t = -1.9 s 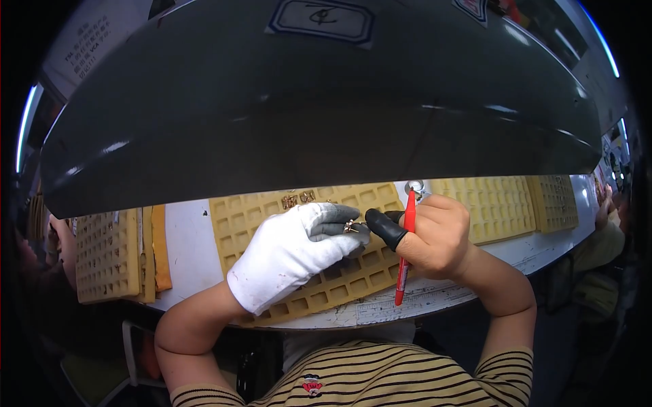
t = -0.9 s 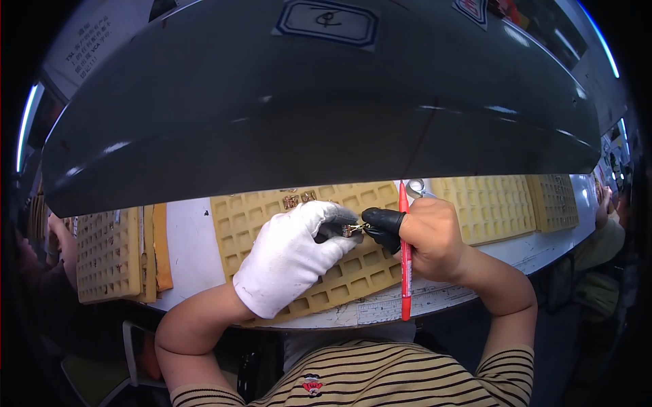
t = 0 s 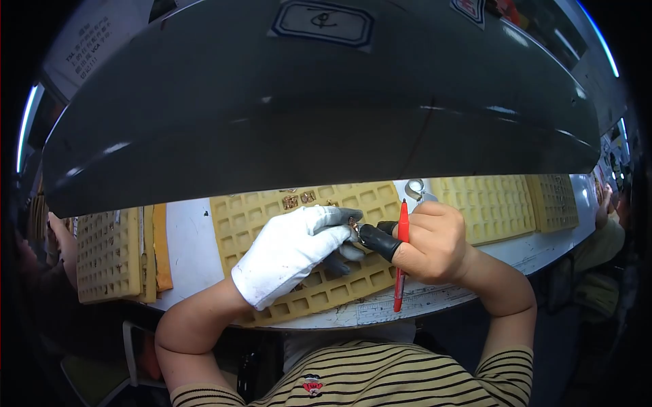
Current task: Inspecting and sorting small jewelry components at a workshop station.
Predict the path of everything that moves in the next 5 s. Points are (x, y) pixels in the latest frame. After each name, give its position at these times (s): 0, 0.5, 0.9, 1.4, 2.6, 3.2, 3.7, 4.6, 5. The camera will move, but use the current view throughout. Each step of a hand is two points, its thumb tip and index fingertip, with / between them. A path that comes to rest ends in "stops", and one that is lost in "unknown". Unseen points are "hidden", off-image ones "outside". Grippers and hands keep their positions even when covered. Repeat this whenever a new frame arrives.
red marker pen: (401, 254) (400, 254) (400, 246) (425, 235) (404, 258) (402, 259) (401, 258) (408, 253) (405, 252)
left hand: (344, 232)/(347, 218) (347, 241)/(349, 237) (355, 237)/(354, 222) (350, 241)/(353, 220) (353, 230)/(356, 227) (345, 230)/(352, 223) (344, 225)/(353, 225) (351, 226)/(355, 229) (351, 230)/(359, 234)
right hand: (391, 247)/(402, 252) (369, 249)/(391, 240) (382, 228)/(396, 232) (381, 231)/(367, 232) (384, 252)/(395, 243) (384, 247)/(395, 244) (374, 247)/(368, 221) (385, 237)/(384, 223) (388, 235)/(392, 230)

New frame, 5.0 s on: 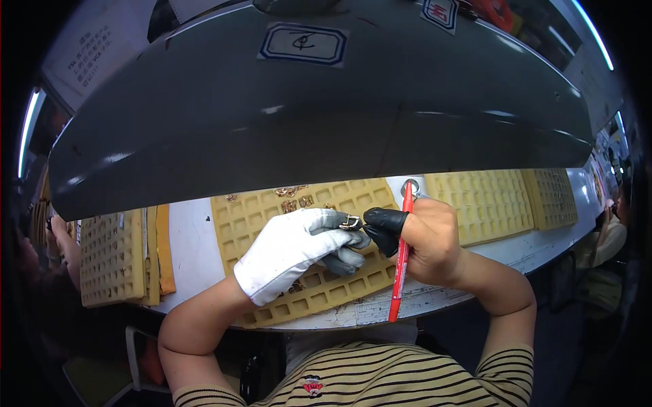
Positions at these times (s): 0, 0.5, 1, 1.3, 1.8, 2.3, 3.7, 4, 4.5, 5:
red marker pen: (402, 252) (398, 256) (391, 256) (394, 256) (393, 257) (392, 260) (399, 256) (404, 251) stops
small gold jewelry piece: (350, 223) (354, 230) (354, 234) (354, 236) (352, 241) (347, 238) (345, 228) (345, 226) (350, 225) (352, 225)
left hand: (349, 232)/(357, 236) (347, 235)/(348, 230) (352, 242)/(355, 227) (353, 245)/(360, 230) (357, 240)/(367, 230) (352, 239)/(364, 230) (350, 237)/(355, 230) (340, 236)/(338, 223) (352, 236)/(349, 221) (351, 235)/(351, 228)
right hand: (386, 236)/(389, 231) (375, 243)/(389, 239) (385, 251)/(391, 252) (389, 249)/(396, 250) (387, 252)/(395, 257) (385, 252)/(393, 259) (370, 242)/(378, 227) (372, 236)/(368, 220) (382, 235)/(385, 230) (386, 236)/(376, 216)

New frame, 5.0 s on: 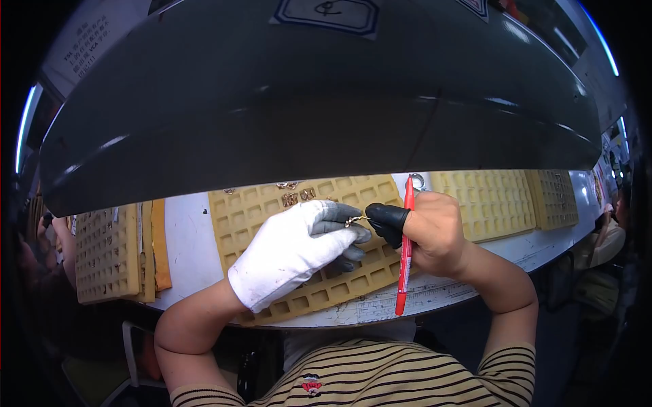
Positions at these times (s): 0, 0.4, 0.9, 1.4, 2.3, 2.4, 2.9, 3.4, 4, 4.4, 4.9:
red marker pen: (406, 245) (414, 247) (416, 249) (415, 245) (415, 246) (413, 246) (418, 244) (441, 204) (398, 150) (356, 129) (371, 189)
small gold jewelry piece: (356, 220) (355, 226) (353, 223) (354, 221) (358, 225) (356, 226) (359, 230) (384, 176) (349, 136) hidden hidden
left hand: (355, 230)/(354, 223) (344, 237)/(351, 217) (340, 229)/(349, 207) (352, 233)/(342, 211) (333, 233)/(350, 214) (327, 234)/(348, 215) (325, 239)/(348, 210) (293, 165)/(289, 153) (226, 136)/(227, 124) (241, 145)/(245, 127) (265, 151)/(268, 131)
right hand: (389, 231)/(380, 211) (376, 236)/(367, 217) (377, 238)/(366, 219) (373, 232)/(367, 213) (374, 232)/(368, 215) (373, 237)/(367, 218) (377, 237)/(368, 222) (414, 196)/(402, 182) (384, 143)/(368, 130) (349, 122)/(338, 102) (361, 182)/(364, 178)

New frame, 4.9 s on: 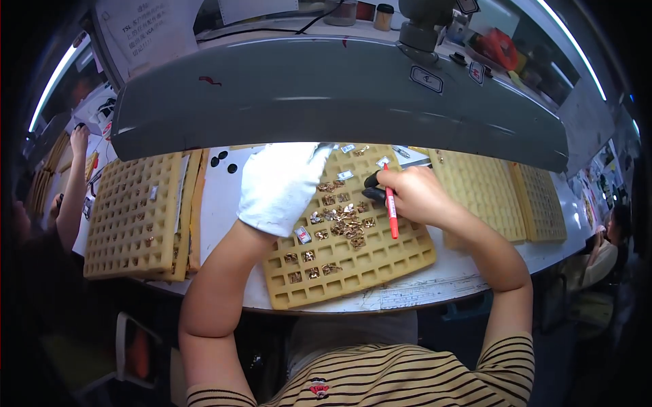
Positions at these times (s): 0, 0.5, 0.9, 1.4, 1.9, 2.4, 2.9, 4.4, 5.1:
red marker pen: (390, 200) (403, 224) (420, 248) (409, 251) (434, 237) (426, 243) (425, 246) (435, 234) (436, 220)
small gold jewelry piece: (368, 222) (369, 208) (384, 224) (375, 232) (376, 224) (374, 226) (374, 227) (377, 221) (377, 219)
left hand: (314, 158)/(317, 142) (336, 181)/(335, 168) (393, 228)/(386, 238) (382, 233)/(376, 240) (384, 226)/(375, 231) (374, 235)/(362, 225) (372, 234)/(367, 223) (376, 230)/(370, 209) (377, 225)/(369, 212)
right hand: (382, 194)/(385, 191) (385, 214)/(391, 208) (399, 236)/(399, 223) (401, 245)/(412, 244) (401, 237)/(382, 223) (398, 237)/(383, 218) (393, 236)/(383, 221) (397, 232)/(383, 224) (397, 221)/(384, 224)

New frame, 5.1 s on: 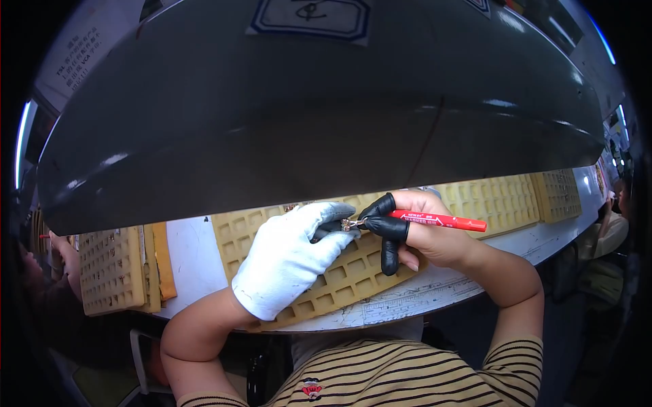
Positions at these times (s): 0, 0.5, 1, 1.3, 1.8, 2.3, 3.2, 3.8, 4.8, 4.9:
red marker pen: (428, 219) (418, 240) (409, 255) (411, 257) (417, 250) (398, 252) (410, 252) (405, 252) (403, 255) (414, 248)
small gold jewelry piece: (350, 224) (349, 226) (350, 224) (349, 224) (351, 226) (348, 224) (352, 220) (350, 220) (358, 235) (356, 232)
left hand: (350, 232)/(342, 212) (350, 240)/(343, 214) (349, 235)/(350, 212) (345, 234)/(347, 215) (349, 236)/(350, 212) (344, 230)/(349, 211) (347, 228)/(349, 204) (350, 229)/(343, 205) (348, 238)/(356, 231) (358, 234)/(365, 234)
right hand: (377, 223)/(361, 228) (384, 243)/(362, 229) (368, 243)/(378, 236) (370, 244)/(386, 239) (387, 241)/(386, 236) (388, 240)/(398, 243) (383, 238)/(390, 234) (393, 245)/(400, 247) (368, 242)/(370, 230) (376, 233)/(371, 223)

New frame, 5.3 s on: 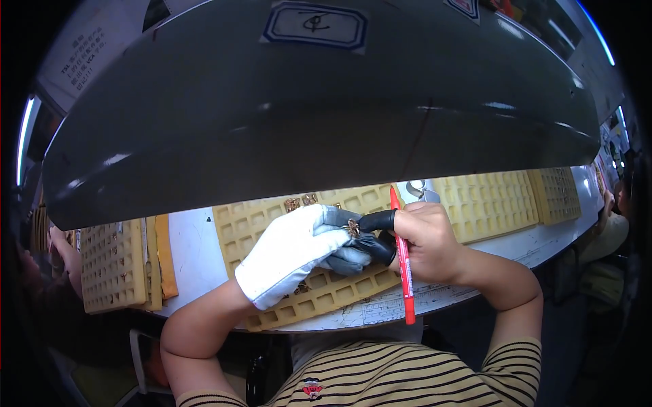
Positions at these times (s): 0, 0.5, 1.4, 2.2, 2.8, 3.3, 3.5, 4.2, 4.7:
red marker pen: (402, 254) (399, 260) (415, 250) (380, 257) hidden hidden hidden (370, 261) (385, 253)
small gold jewelry piece: hidden hidden hidden hidden hidden hidden hidden (331, 242) (341, 232)
left hand: (347, 231)/(352, 224) (342, 231)/(349, 223) (352, 232)/(358, 230) (341, 245)/(345, 229) (326, 207)/(327, 188) (321, 194)/(322, 176) (322, 198)/(323, 179) (280, 149)/(284, 128) (315, 214)/(322, 167)
right hand: (379, 246)/(399, 243) (371, 250)/(373, 234) (389, 243)/(383, 232) (376, 247)/(389, 245) (511, 123)/(505, 117) (496, 119)/(496, 118) (491, 115)/(492, 106) (373, 251)/(369, 243) (379, 239)/(385, 236)

